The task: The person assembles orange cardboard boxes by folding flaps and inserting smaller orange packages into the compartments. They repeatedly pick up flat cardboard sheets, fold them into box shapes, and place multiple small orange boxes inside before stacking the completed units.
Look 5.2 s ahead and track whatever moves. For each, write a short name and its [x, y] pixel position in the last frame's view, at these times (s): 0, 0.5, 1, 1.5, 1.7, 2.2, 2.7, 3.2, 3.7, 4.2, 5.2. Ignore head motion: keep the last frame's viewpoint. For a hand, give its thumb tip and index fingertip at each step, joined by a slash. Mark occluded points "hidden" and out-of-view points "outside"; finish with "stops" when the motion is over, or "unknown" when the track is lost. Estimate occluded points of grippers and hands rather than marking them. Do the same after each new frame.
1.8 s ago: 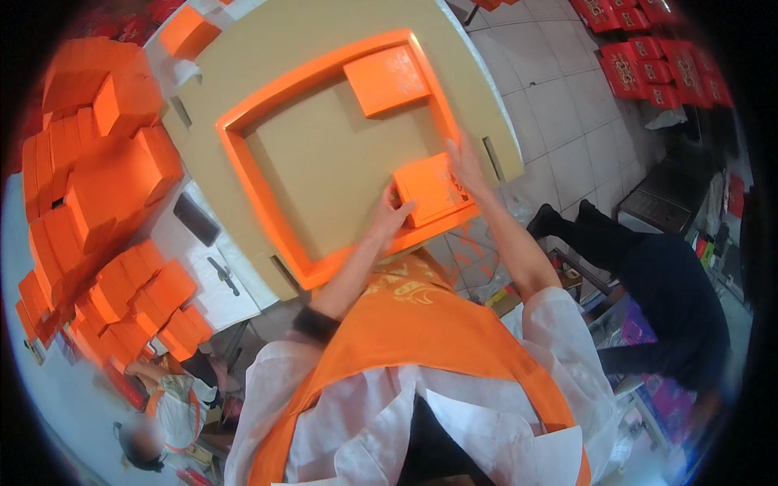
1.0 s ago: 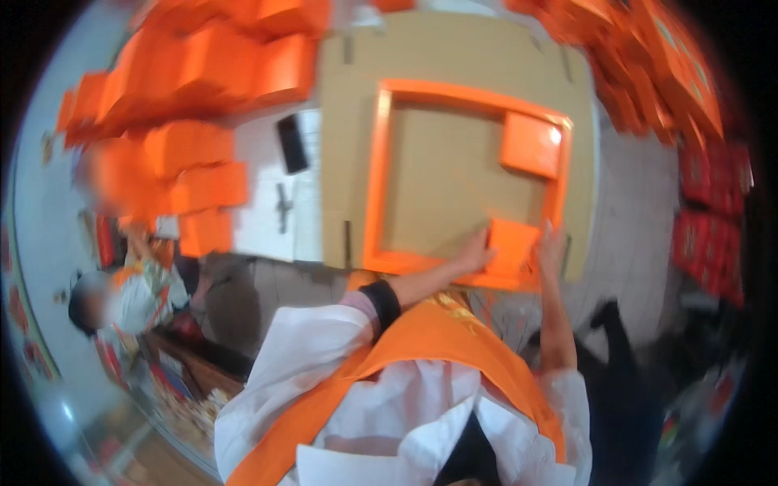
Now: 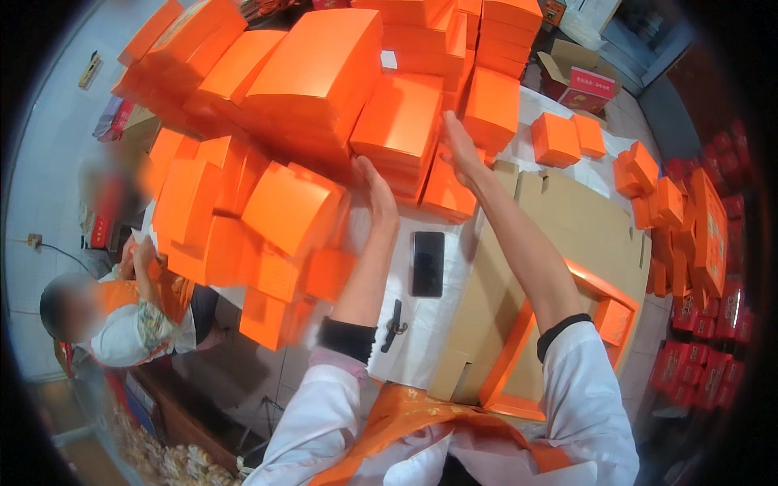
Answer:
long orange box with gold band: [399, 115] [435, 131] [547, 329] [546, 326] [545, 326] [573, 313] [581, 317] [581, 317] [570, 315] [586, 339] [578, 315]
long orange box with gold band: [389, 164] [432, 187] [565, 351] [578, 333] [589, 360] [559, 389] [550, 378] [570, 385] [569, 373] [565, 403] [542, 374]
left hand: [363, 159]/[353, 159] [399, 158]/[378, 151] [528, 346]/[533, 308] [538, 320]/[537, 320] [530, 335]/[516, 319] [558, 322]/[549, 303] [541, 381]/[537, 362] [540, 373]/[530, 362] [554, 315]/[541, 305] [575, 316]/[578, 300] [569, 298]/[562, 277]
right hand: [450, 114]/[447, 116] [459, 129]/[439, 125] [570, 358]/[551, 346] [579, 352]/[596, 335] [588, 377]/[603, 358] [548, 416]/[581, 391] [564, 400]/[562, 384] [581, 392]/[585, 383] [583, 379]/[582, 372] [578, 409]/[585, 391] [557, 380]/[562, 367]

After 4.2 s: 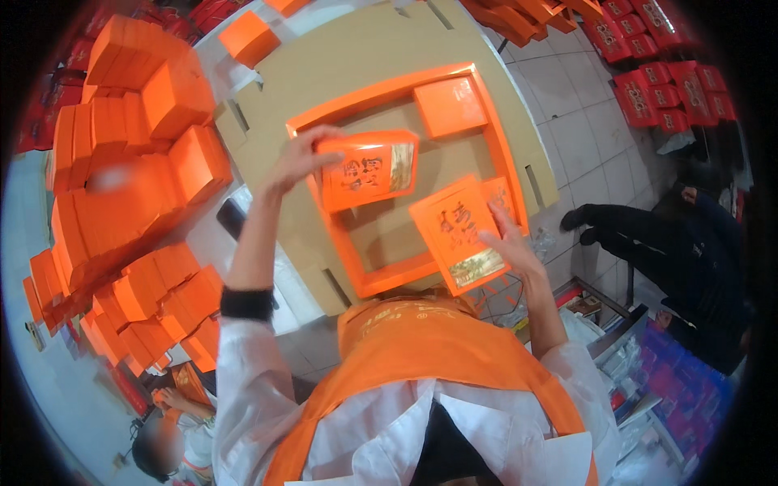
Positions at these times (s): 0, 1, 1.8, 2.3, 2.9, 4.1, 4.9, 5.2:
long orange box with gold band: [367, 169] [383, 140] stops
long orange box with gold band: [461, 234] [416, 220] [406, 228] [408, 221] stops
orange box with landscape picture: hidden hidden hidden [60, 287] [68, 275] [422, 193] [469, 153] [469, 151]
left hand: [346, 156]/[348, 136] [370, 132]/[350, 122] [270, 260]/[246, 256] [89, 324]/[79, 336] [69, 285]/[77, 280] [403, 211]/[386, 195] [460, 168]/[462, 173] [458, 172]/[470, 184]
right hand: [477, 233]/[483, 202] [439, 214]/[440, 194] [408, 190]/[406, 168] [300, 210]/[296, 199] [232, 212]/[230, 208] [441, 208]/[435, 194] [506, 168]/[509, 157] [494, 175]/[509, 154]

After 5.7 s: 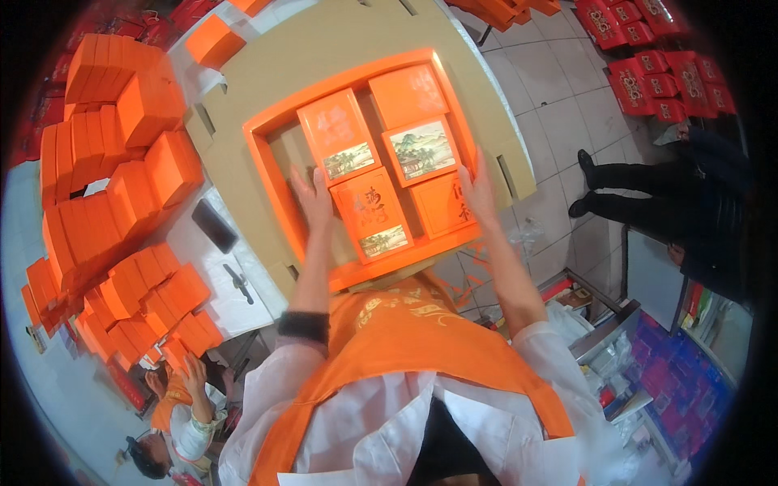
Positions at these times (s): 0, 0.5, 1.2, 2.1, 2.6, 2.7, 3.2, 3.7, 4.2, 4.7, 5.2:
long orange box with gold band: [337, 135] [361, 125] hidden [354, 126] stops
long orange box with gold band: [371, 215] [394, 206] [384, 206] stops
orange box with landscape picture: [35, 301] [35, 301] [35, 301] [32, 322] [301, 231] [319, 217] [341, 181] [305, 194] stops
small orange box with calligraphy: [121, 291] [121, 291] [121, 291] [121, 291] [121, 291] [121, 291] [121, 291] [121, 291] [122, 289] [220, 262] [268, 247]
small orange box with calligraphy: hidden hidden hidden hidden hidden hidden hidden [140, 283] [145, 292] [295, 256] [412, 228]
left hand: [331, 167]/[312, 156] [365, 165]/[341, 152] [50, 292]/[38, 297] [43, 327]/[39, 329] [283, 265]/[273, 235] [298, 264]/[291, 237] [268, 279]/[269, 269] [148, 314]/[149, 312] [137, 310]/[140, 303] [219, 265]/[220, 237] [279, 246]/[313, 240]
right hand: [464, 168]/[482, 148] [466, 165]/[486, 146] [137, 155]/[131, 123] [28, 304]/[24, 276] [315, 240]/[312, 227] [335, 219]/[330, 210] [348, 197]/[349, 215] [174, 244]/[184, 227] [136, 291]/[133, 264] [298, 251]/[311, 230] [342, 251]/[353, 225]

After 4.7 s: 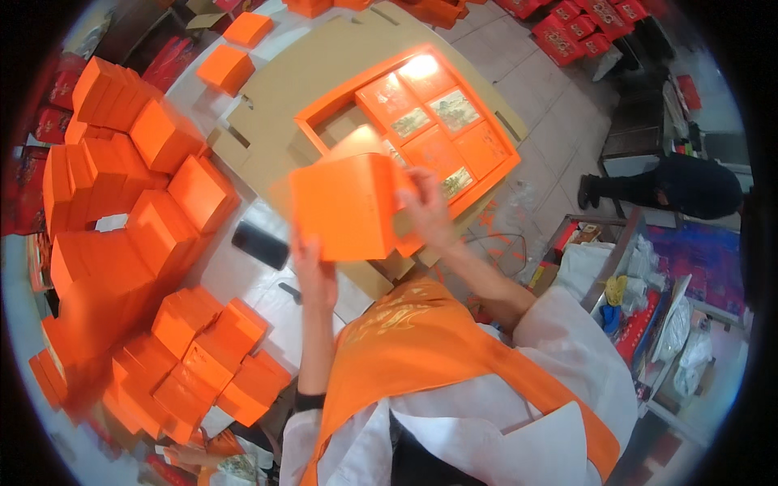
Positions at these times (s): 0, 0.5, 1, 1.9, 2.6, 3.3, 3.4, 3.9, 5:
small orange box with calligraphy: [334, 209] [373, 191] [359, 142] [341, 119] stops
small orange box with calligraphy: [391, 204] [471, 161] [472, 160] [472, 160] [433, 163] [398, 203] [400, 199] [392, 195] [405, 213]
left hand: [311, 239]/[298, 218] [366, 209]/[395, 195] [338, 213]/[353, 209] [395, 208]/[401, 210] [422, 172]/[412, 174] [397, 246]/[387, 244] [394, 238]/[372, 230] [395, 224]/[375, 208] [383, 238]/[366, 229]
right hand: [399, 192]/[404, 172] [429, 190]/[428, 169] [381, 141]/[379, 148] [377, 142]/[376, 132] [446, 172]/[453, 151] [419, 180]/[415, 196] [418, 176]/[416, 190] [412, 193]/[417, 179] [485, 172]/[470, 176]

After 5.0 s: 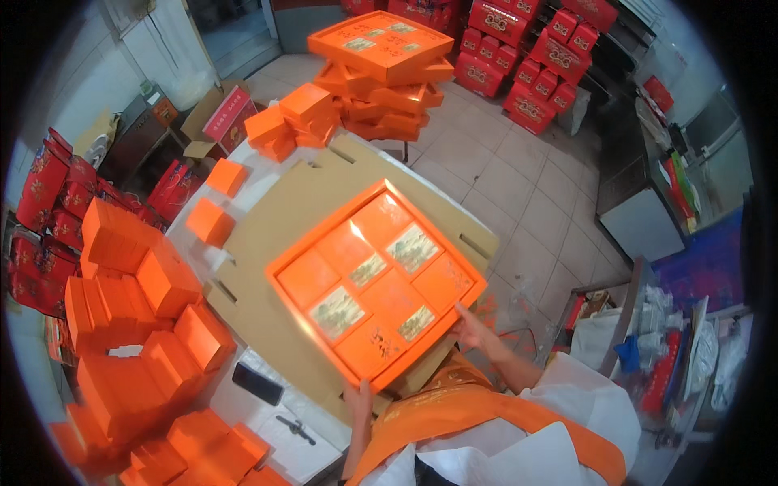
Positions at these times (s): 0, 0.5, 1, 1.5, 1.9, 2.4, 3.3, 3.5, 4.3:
large orange cardboard tray: [377, 283] [412, 265] [422, 85] [383, 24] [383, 32] stops
brown and orange cardboard box blank: [334, 261] [334, 261] [334, 261] [334, 261] [334, 261] [334, 261] [346, 285] [360, 277] [372, 285]
left hand: [362, 380]/[347, 372] [418, 373]/[388, 372] [422, 157]/[390, 155] [358, 40]/[350, 43] [351, 64]/[347, 73] [389, 304]/[374, 314] [315, 404]/[310, 413] [346, 411]/[343, 410] [385, 343]/[357, 359]
right hand: [456, 304]/[444, 307] [484, 280]/[474, 280] [498, 108]/[483, 111] [432, 35]/[425, 48] [436, 40]/[424, 59] [433, 189]/[429, 191] [437, 195]/[431, 190] [455, 188]/[447, 181] [425, 257]/[418, 221]

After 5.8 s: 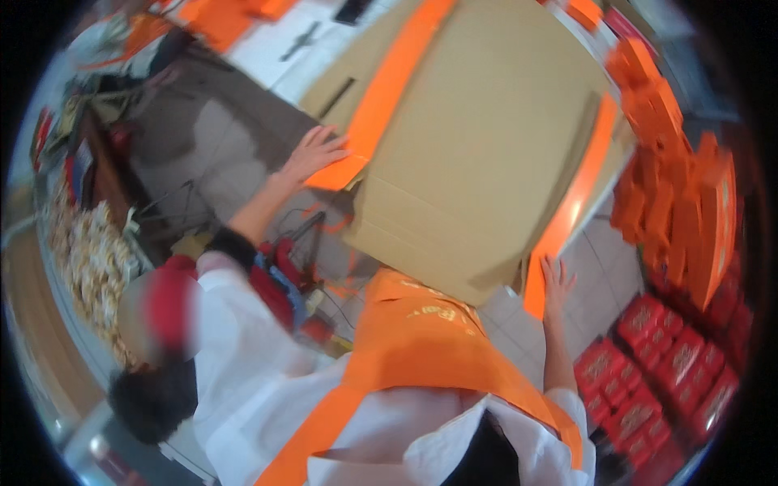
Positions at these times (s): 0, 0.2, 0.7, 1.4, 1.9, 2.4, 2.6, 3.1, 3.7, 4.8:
brown and orange cardboard box blank: [468, 146] [482, 138] [478, 142] [490, 147] [485, 151] [483, 156] [485, 156] [496, 148] [517, 133] [510, 111]
left hand: [337, 168]/[349, 154] [382, 186]/[392, 175] [383, 188]/[412, 185] [388, 177]/[403, 176] [366, 177]/[391, 179] [349, 198]/[385, 186] [347, 196]/[382, 182] [396, 175]/[407, 172] [430, 198]/[451, 168] [385, 204]/[389, 182]
right hand: [545, 279]/[545, 258] [524, 260]/[522, 238] [515, 251]/[501, 226] [518, 252]/[521, 235] [519, 255]/[519, 239] [525, 264]/[517, 238] [527, 265]/[516, 240] [525, 270]/[526, 243] [556, 247]/[585, 249] [498, 266]/[506, 254]

